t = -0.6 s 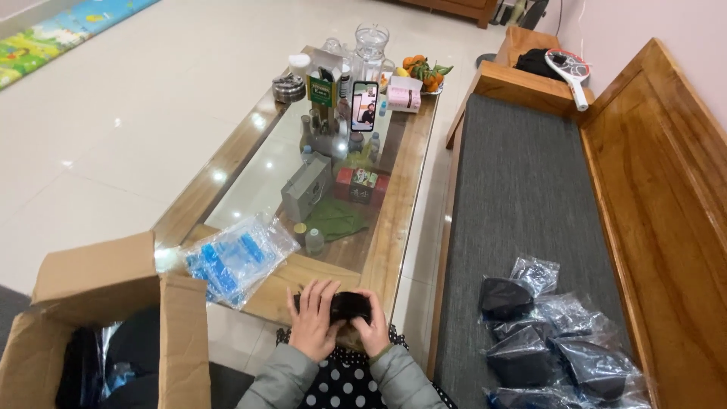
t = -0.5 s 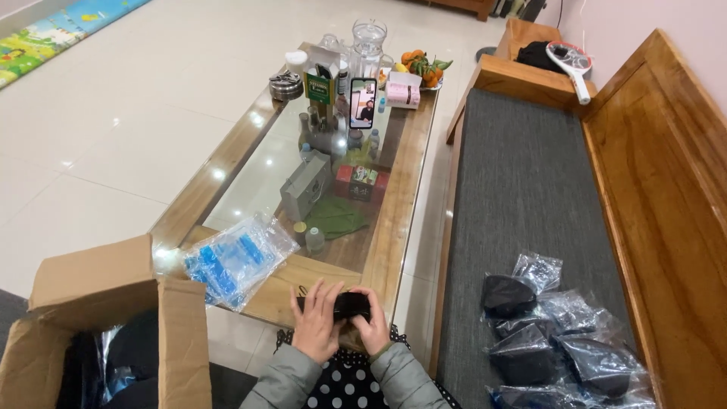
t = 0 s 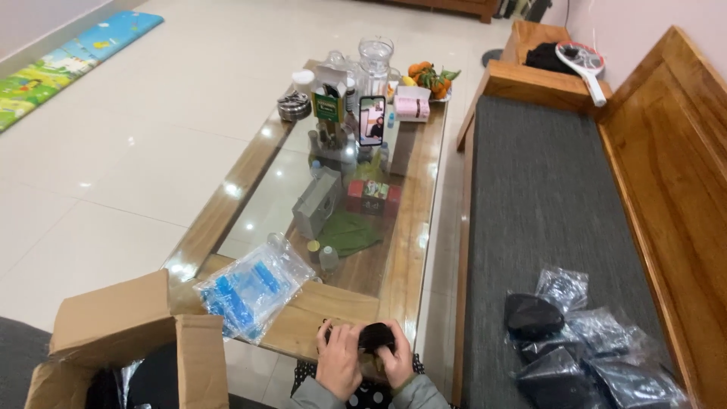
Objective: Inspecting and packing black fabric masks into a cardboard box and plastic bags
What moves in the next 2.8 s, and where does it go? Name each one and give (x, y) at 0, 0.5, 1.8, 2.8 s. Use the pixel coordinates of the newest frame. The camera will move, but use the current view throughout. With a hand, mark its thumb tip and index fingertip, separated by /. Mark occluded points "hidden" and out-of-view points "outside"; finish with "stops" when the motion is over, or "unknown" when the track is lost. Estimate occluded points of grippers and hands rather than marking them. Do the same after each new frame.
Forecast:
black fabric mask: (373, 337) (361, 335) (335, 340) (339, 355)
left hand: (353, 357)/(364, 326) (362, 366)/(329, 340) (353, 350)/(341, 336) (349, 368)/(340, 347)
right hand: (378, 344)/(375, 331) (379, 350)/(380, 328) (360, 342)/(363, 337) (372, 348)/(375, 348)

